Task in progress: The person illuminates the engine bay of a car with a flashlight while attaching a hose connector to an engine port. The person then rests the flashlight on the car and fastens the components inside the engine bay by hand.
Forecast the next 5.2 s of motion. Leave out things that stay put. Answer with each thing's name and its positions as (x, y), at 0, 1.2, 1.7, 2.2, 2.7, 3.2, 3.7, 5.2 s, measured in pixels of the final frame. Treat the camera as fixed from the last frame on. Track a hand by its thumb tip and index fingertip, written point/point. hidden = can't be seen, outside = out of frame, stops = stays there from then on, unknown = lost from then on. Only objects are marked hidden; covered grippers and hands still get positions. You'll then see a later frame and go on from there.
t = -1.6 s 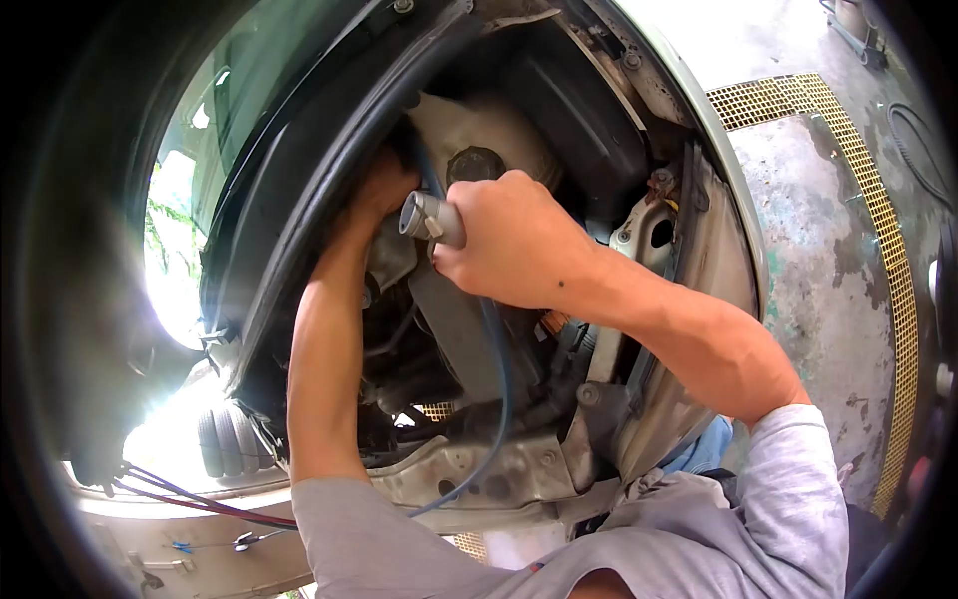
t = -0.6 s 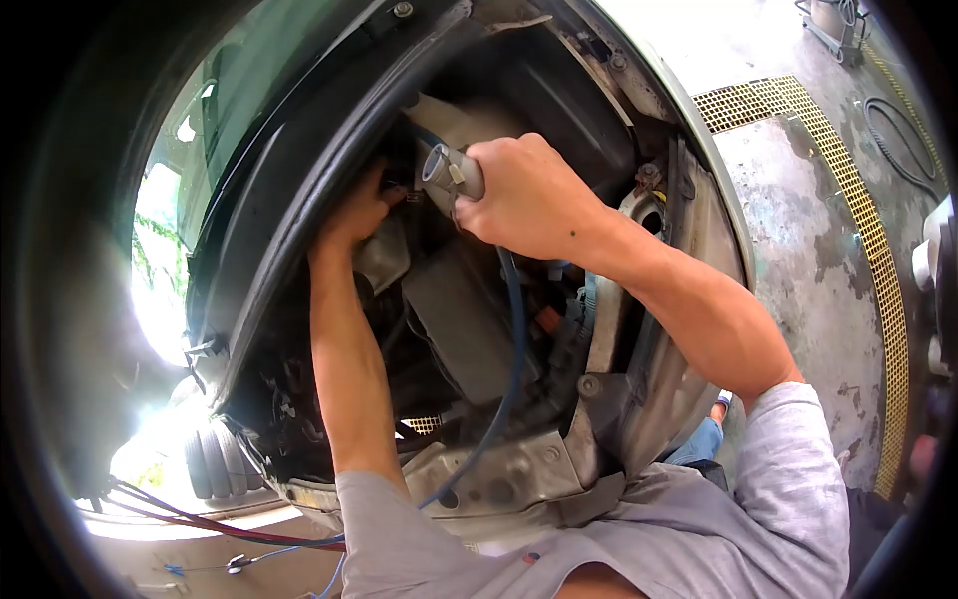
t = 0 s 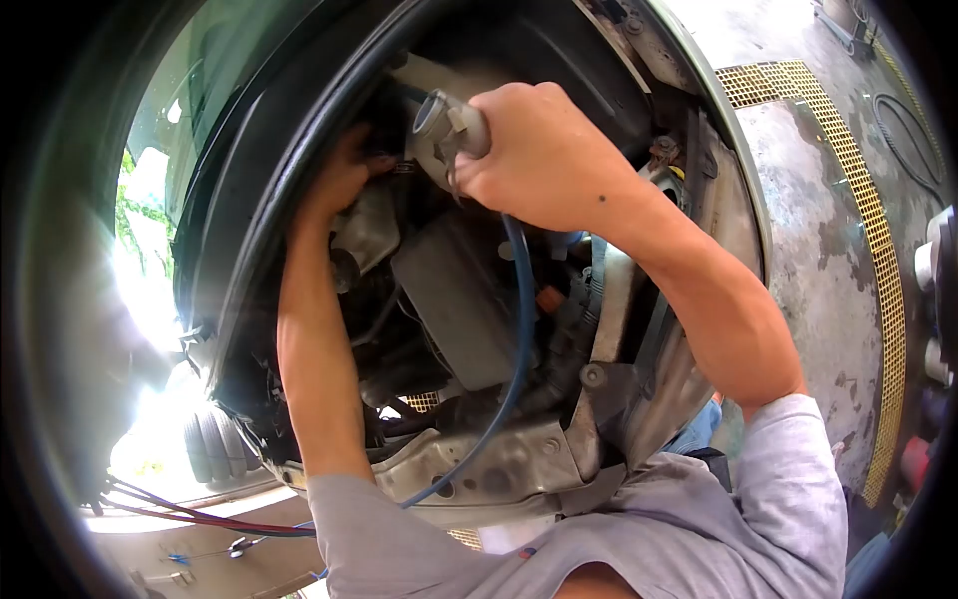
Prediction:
silver flashlight with wrist strap: (461, 132) (588, 36) (401, 279) (429, 293) (324, 319) (289, 122) (301, 119) (301, 119)
blue hose with connector: (525, 322) (531, 299) (539, 350) (574, 381) (582, 342) (584, 317) (556, 353) (578, 352)
left hand: (384, 162)/(372, 128) (389, 165)/(365, 128) (388, 156)/(381, 114) (398, 159)/(375, 114) (391, 158)/(373, 109) (391, 157)/(383, 132) (388, 163)/(373, 122) (378, 149)/(375, 104)
right hand: (468, 162)/(484, 161) (477, 26)/(514, 35) (388, 300)/(364, 271) (454, 329)/(420, 308) (346, 343)/(281, 340) (297, 117)/(292, 112) (387, 196)/(396, 186) (385, 172)/(389, 156)

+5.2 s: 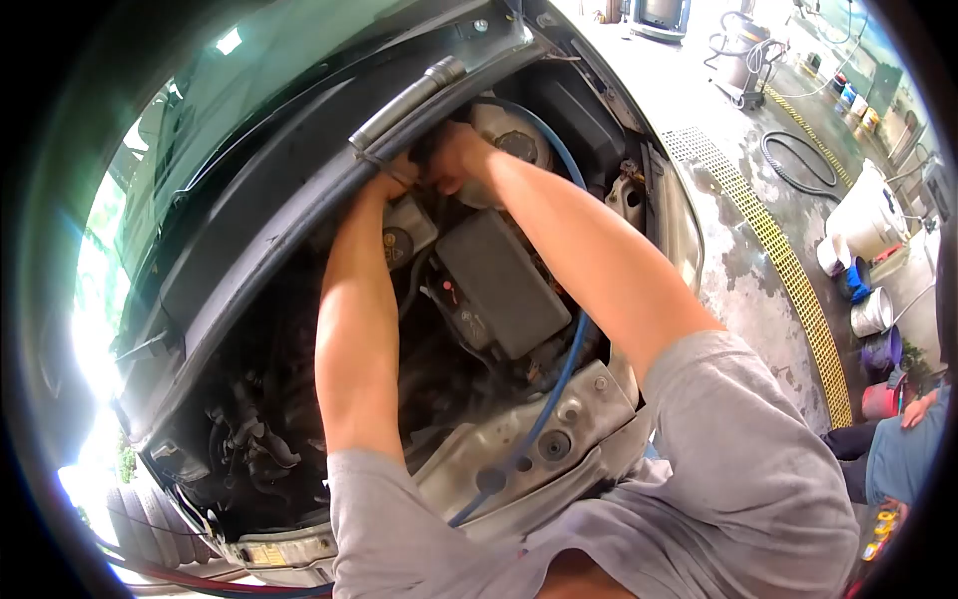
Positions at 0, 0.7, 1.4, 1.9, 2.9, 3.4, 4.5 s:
blue hose with connector: (581, 329) (586, 272) (582, 285) (588, 284) (594, 302) (596, 292) (594, 305)
left hand: (409, 167)/(407, 132) (415, 167)/(411, 140) (453, 216)/(445, 199) (432, 183)/(439, 176) (419, 166)/(425, 162) (414, 167)/(418, 150) (419, 164)/(435, 140)
right hand: (426, 180)/(425, 170) (433, 169)/(420, 157) (399, 168)/(392, 150) (418, 169)/(414, 155) (419, 164)/(403, 152) (418, 159)/(420, 151) (422, 157)/(416, 148)

